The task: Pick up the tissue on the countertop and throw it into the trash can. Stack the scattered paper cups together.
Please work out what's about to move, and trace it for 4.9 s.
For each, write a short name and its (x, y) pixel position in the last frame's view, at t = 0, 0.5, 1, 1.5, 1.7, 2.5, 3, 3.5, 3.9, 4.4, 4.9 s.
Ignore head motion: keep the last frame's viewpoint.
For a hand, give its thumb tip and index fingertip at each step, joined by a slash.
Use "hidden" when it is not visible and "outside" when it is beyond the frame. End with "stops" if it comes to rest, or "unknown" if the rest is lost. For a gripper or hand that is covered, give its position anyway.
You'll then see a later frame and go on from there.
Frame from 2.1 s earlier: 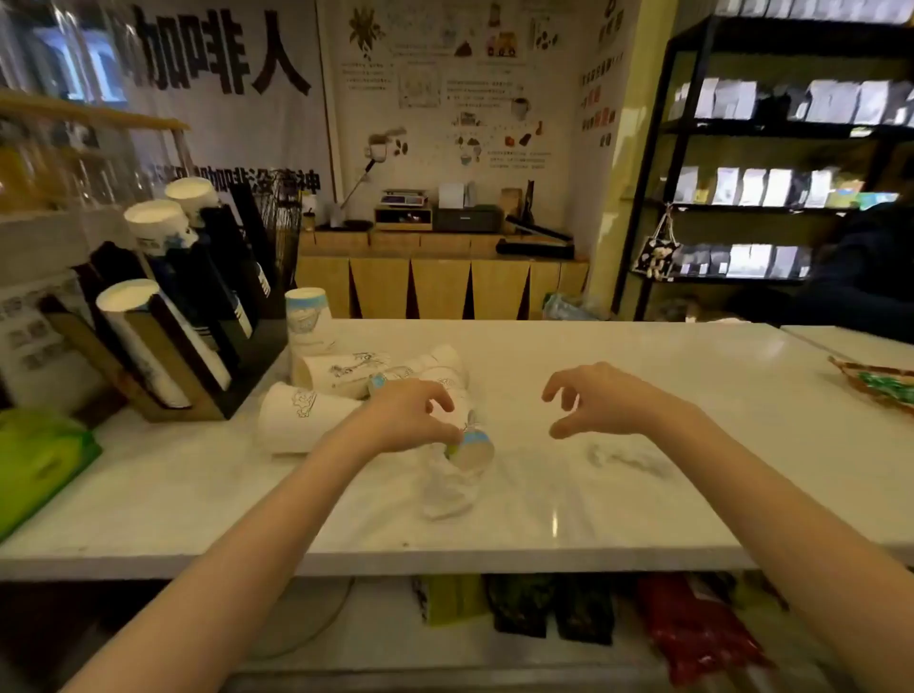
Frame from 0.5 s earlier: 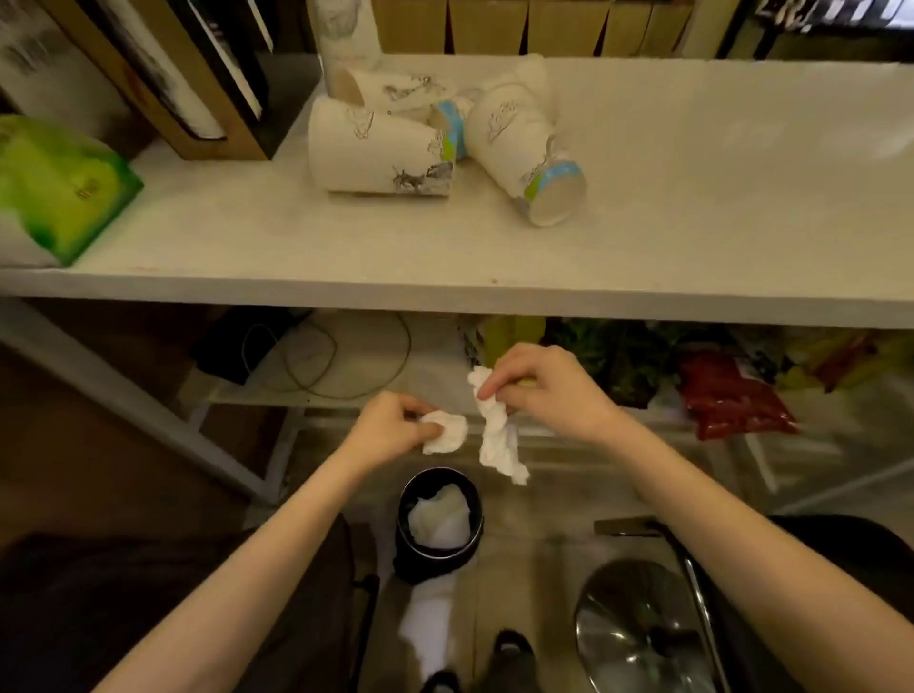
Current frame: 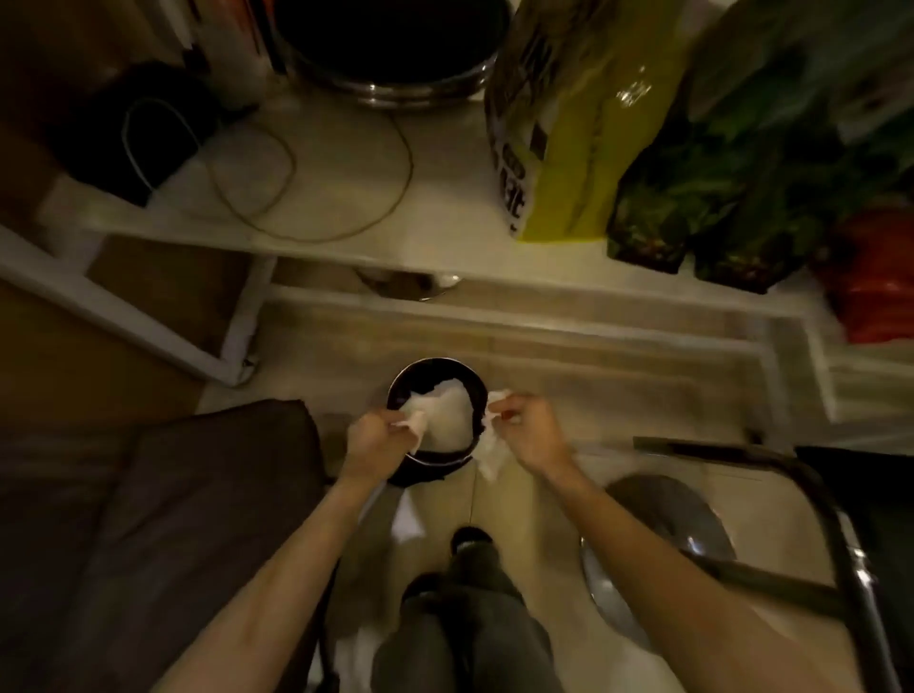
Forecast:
small crumpled white tissue: (414, 426) (433, 418) hidden hidden hidden hidden hidden hidden hidden hidden hidden
long crumpled white tissue: (493, 440) (451, 419) hidden hidden hidden hidden hidden hidden hidden hidden hidden
left hand: (416, 431)/(412, 426) (449, 436)/(431, 410) (471, 390)/(447, 371) unknown
right hand: (498, 423)/(491, 414) (452, 426)/(452, 410) (478, 396)/(479, 356) unknown

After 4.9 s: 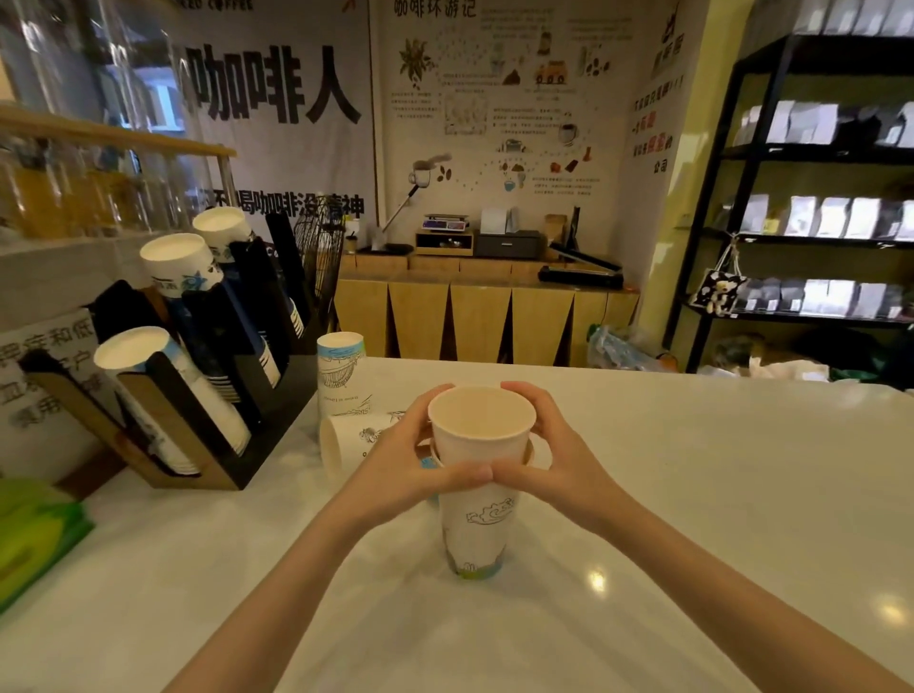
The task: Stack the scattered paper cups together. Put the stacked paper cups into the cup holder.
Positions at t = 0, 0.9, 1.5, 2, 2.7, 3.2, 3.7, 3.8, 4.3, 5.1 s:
white paper cup with green and blue base: (478, 514) (478, 514) (478, 514) (478, 514) (475, 488) (470, 521) (477, 515) (475, 489) (410, 322) (346, 344)
white paper cup with black sketch: (357, 442) (357, 442) (387, 436) (380, 398) (598, 171) (512, 380) (489, 425) (480, 403) hidden hidden
white paper cup with blue band: (438, 473) (438, 473) (501, 417) (548, 337) (494, 421) hidden hidden hidden hidden hidden
left hand: (499, 477)/(465, 383) (393, 437)/(343, 378) (370, 464)/(335, 405) (379, 401)/(322, 342) (558, 267)/(523, 160) (552, 415)/(546, 320) (513, 487)/(519, 383) (505, 457)/(506, 364) (348, 290)/(322, 259) (364, 384)/(326, 359)
right hand: (478, 466)/(497, 385) (501, 428)/(521, 397) (495, 425)/(502, 415) (575, 317)/(584, 300) (465, 468)/(472, 376) (474, 486)/(484, 376) (464, 539)/(469, 423) (457, 538)/(462, 435) (445, 342)/(461, 304) (336, 322)/(359, 284)

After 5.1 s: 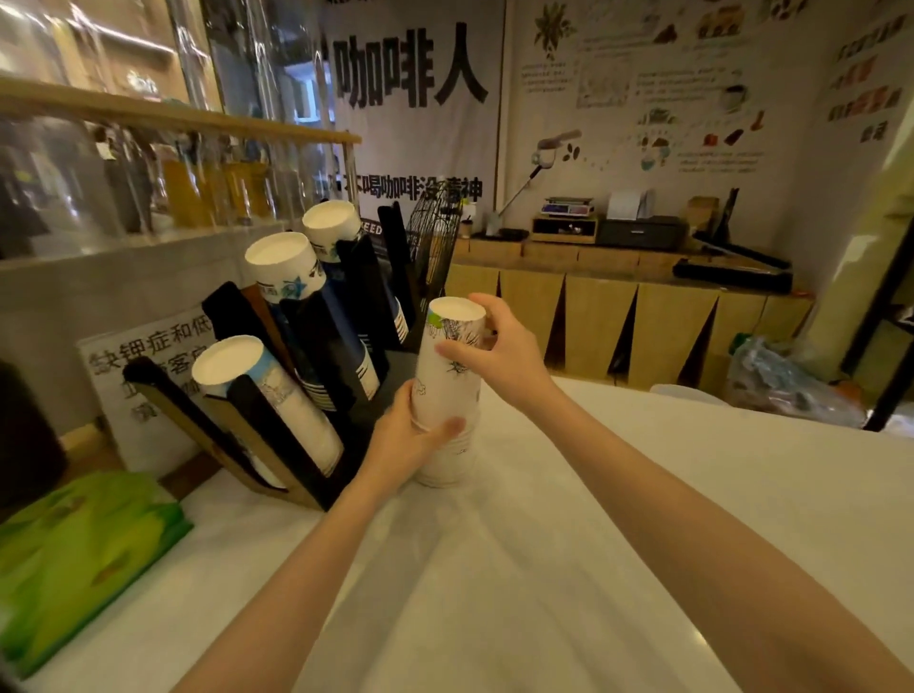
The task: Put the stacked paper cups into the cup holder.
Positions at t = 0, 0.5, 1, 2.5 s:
white paper cup with green and blue base: (448, 364) (440, 390) (448, 334) (256, 348)
left hand: (465, 415)/(426, 376) (466, 446)/(415, 405) (465, 402)/(413, 342) (211, 346)/(183, 291)
right hand: (439, 342)/(470, 294) (439, 366)/(473, 336) (478, 342)/(453, 356) (296, 375)/(295, 381)

